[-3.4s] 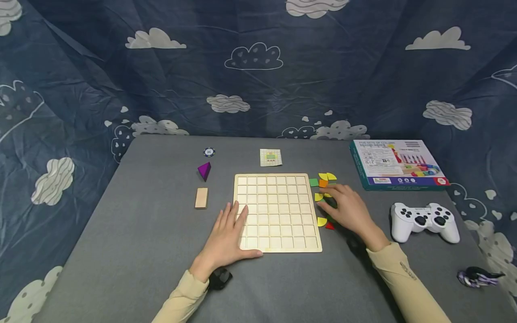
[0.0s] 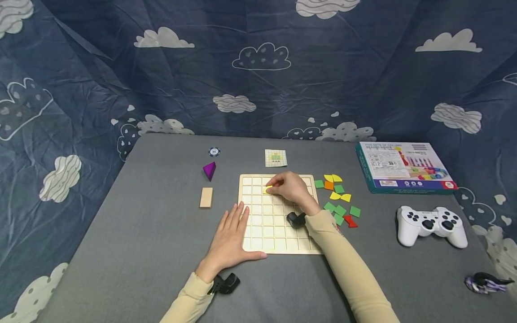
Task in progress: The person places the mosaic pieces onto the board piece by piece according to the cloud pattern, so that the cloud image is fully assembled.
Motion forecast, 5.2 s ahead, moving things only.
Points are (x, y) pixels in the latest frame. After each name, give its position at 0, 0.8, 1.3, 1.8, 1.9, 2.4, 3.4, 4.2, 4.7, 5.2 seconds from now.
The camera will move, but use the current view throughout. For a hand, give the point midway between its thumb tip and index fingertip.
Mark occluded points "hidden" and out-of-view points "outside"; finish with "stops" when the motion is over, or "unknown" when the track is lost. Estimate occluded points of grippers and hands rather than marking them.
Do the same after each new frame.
orange square tile: (329, 186) (329, 185) (329, 185) (329, 184) (329, 185) (319, 181) (277, 189) stops
right hand: (274, 188) (318, 181) (335, 185) (334, 185) (335, 186) (324, 184) (285, 186) (294, 185) (338, 174) (341, 177)

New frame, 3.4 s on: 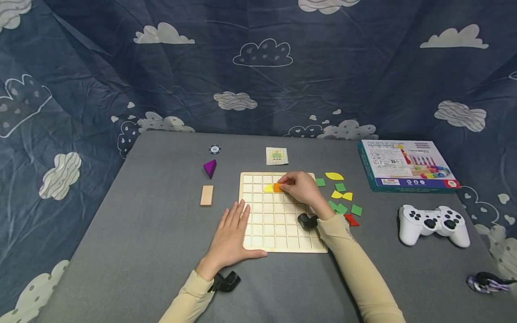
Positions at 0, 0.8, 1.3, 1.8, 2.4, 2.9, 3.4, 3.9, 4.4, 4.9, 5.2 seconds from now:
yellow quarter-circle tile: (338, 177) (338, 177) (338, 177) (338, 177) (339, 178) (316, 178) (291, 184) (288, 188) stops
right hand: (286, 184) (295, 184) (340, 172) (342, 176) (346, 177) (323, 178) (297, 184) (294, 184) (296, 188) (318, 188) (347, 189)

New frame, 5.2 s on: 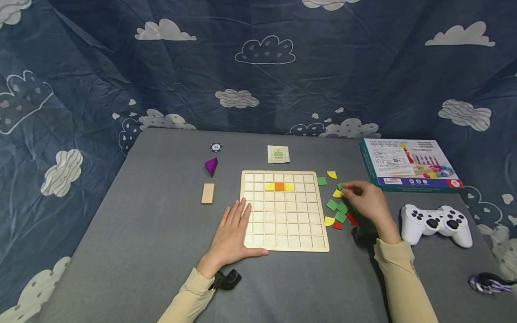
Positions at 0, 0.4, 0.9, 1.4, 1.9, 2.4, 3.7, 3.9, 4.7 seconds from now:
yellow quarter-circle tile: (349, 195) (349, 194) (352, 197) (330, 190) (279, 192) (259, 195) stops
right hand: (349, 189) (357, 195) (359, 198) (337, 189) (288, 190) (268, 193) (309, 179) (322, 178) (331, 183)

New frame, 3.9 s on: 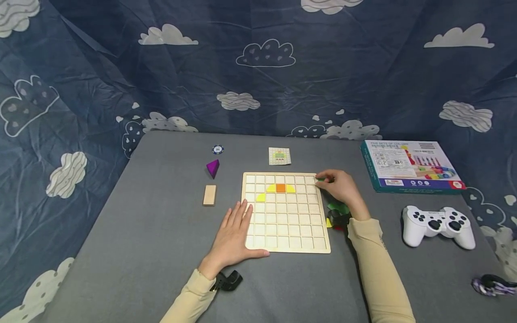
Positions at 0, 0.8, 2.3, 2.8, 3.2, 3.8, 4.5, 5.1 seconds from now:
green square tile: (324, 181) (326, 184) (271, 197) stops
green square tile: (344, 188) (344, 188) (344, 188) (344, 188) (344, 188) (344, 188) (344, 183) (310, 187)
right hand: (323, 179) (332, 184) (280, 195) (284, 197) (318, 188) (352, 187) (347, 183) (316, 187)

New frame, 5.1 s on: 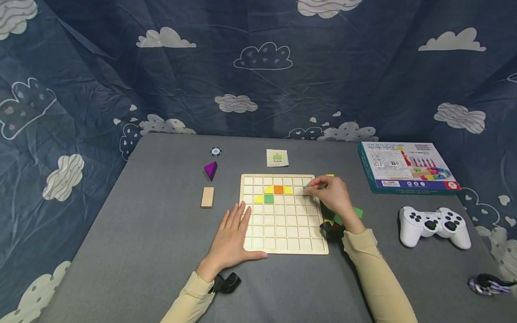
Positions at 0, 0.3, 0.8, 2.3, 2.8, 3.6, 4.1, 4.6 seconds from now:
green square tile: (308, 188) (287, 196) (279, 199) stops
green square tile: hidden hidden hidden (330, 207) (329, 205) (290, 198) stops
right hand: (314, 188) (294, 194) (287, 196) (336, 206) (335, 204) (298, 197) (297, 196) (310, 194)

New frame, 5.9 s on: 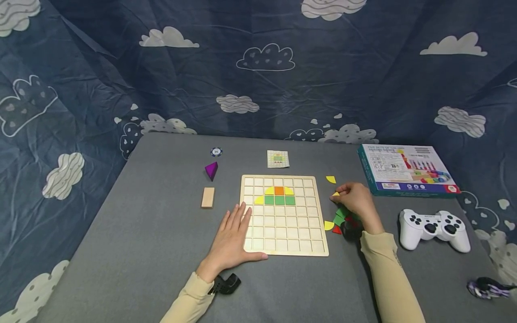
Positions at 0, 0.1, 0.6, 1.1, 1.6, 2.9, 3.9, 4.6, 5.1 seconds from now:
yellow quarter-circle tile: (336, 194) (335, 194) (324, 192) (300, 196) (299, 201) stops
yellow quarter-circle tile: (331, 179) (331, 179) (331, 179) (331, 179) (331, 179) (330, 178) (328, 184) (273, 200) (259, 209)
right hand: (341, 195) (341, 195) (329, 191) (308, 196) (307, 199) (339, 177) (335, 185) (281, 200) (268, 207)

